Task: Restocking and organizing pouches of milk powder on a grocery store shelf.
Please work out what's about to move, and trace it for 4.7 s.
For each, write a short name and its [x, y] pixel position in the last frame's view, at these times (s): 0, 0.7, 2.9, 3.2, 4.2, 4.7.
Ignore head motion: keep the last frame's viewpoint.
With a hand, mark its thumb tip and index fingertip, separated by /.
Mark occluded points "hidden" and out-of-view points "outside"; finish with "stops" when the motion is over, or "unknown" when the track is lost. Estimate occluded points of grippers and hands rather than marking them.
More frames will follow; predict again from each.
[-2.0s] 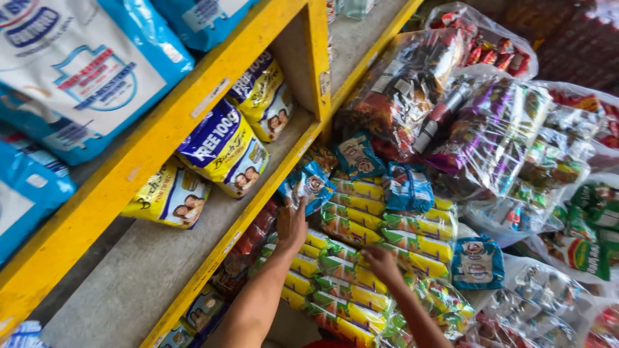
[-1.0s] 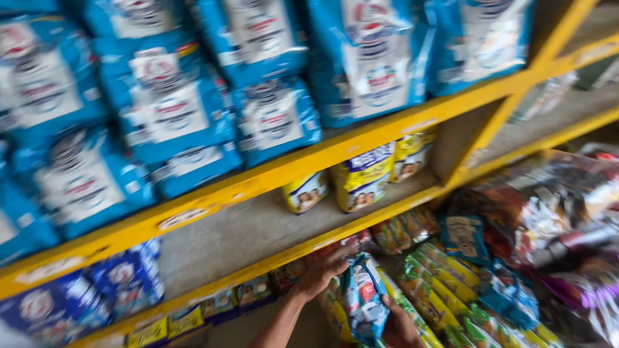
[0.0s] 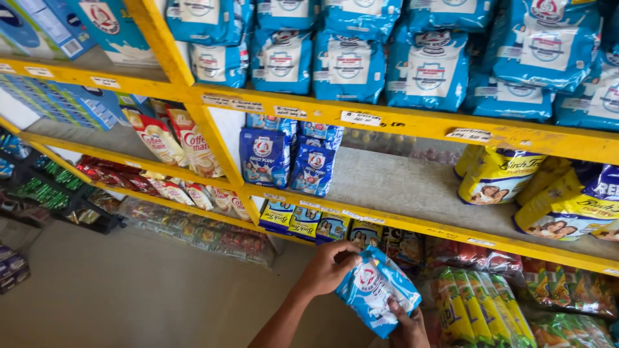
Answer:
teal Bear Brand milk powder pouch: [378, 291] [351, 308] [476, 238] [542, 136] outside outside
left hand: [360, 260]/[359, 256] [312, 282]/[307, 287] [433, 262]/[427, 212] [497, 152]/[487, 104] outside outside
right hand: [391, 298]/[392, 282] [378, 325]/[379, 304] unknown

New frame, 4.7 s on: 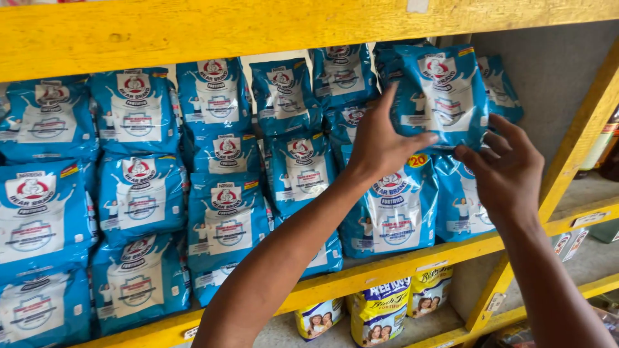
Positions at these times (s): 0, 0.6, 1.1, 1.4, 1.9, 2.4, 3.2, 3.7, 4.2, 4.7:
teal Bear Brand milk powder pouch: [441, 97] [478, 192] outside outside outside hidden hidden outside outside outside
left hand: [437, 139]/[397, 83] [460, 263]/[437, 192] outside outside outside [187, 342]/[193, 337] [194, 343]/[193, 329] outside outside/[236, 347] outside
right hand: [458, 152]/[487, 115] [520, 226]/[501, 193] unknown

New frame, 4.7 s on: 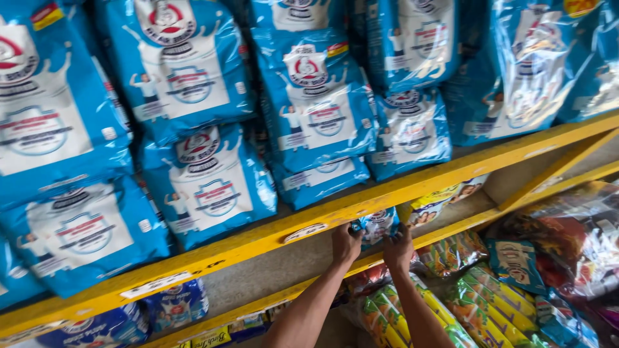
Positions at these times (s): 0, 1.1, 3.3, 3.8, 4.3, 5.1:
teal Bear Brand milk powder pouch: [376, 226] [393, 212] stops
teal Bear Brand milk powder pouch: [563, 325] [563, 325] [312, 310] [324, 282] [338, 206] [389, 196]
left hand: [366, 231]/[359, 227] [506, 308]/[502, 301] outside/[286, 328] outside/[283, 319] [319, 264]/[321, 252] [400, 229]/[366, 184]
right hand: [385, 234]/[399, 221] [558, 333]/[572, 336] unknown

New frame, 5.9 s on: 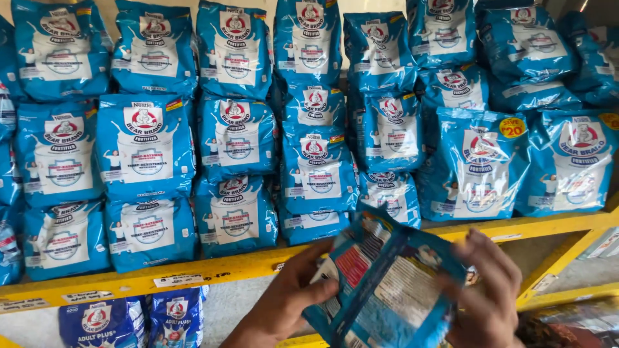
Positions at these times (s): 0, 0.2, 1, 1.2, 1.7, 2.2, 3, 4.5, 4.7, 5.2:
teal Bear Brand milk powder pouch: [389, 285] [380, 258] [343, 127] [335, 119] [332, 266] outside [303, 304] [312, 267] hidden hidden
left hand: [334, 283]/[345, 248] [344, 264]/[335, 225] [337, 180]/[294, 113] [327, 172]/[280, 108] unknown
right hand: [415, 301]/[417, 291] [429, 284]/[442, 248] [374, 185]/[392, 134] [368, 172]/[387, 132] unknown

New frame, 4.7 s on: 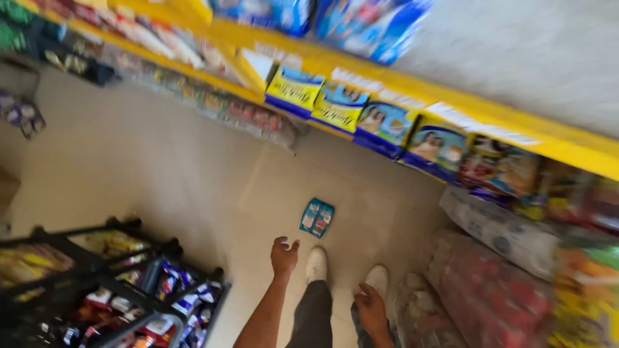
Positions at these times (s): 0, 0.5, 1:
teal Bear Brand milk powder pouch: [316, 217] [314, 224] [323, 242]
left hand: [295, 244]/[284, 240] [323, 246]/[307, 221] [317, 243]/[322, 242]
right hand: [359, 292]/[363, 285] [341, 263]/[346, 256] [349, 269]/[354, 268]

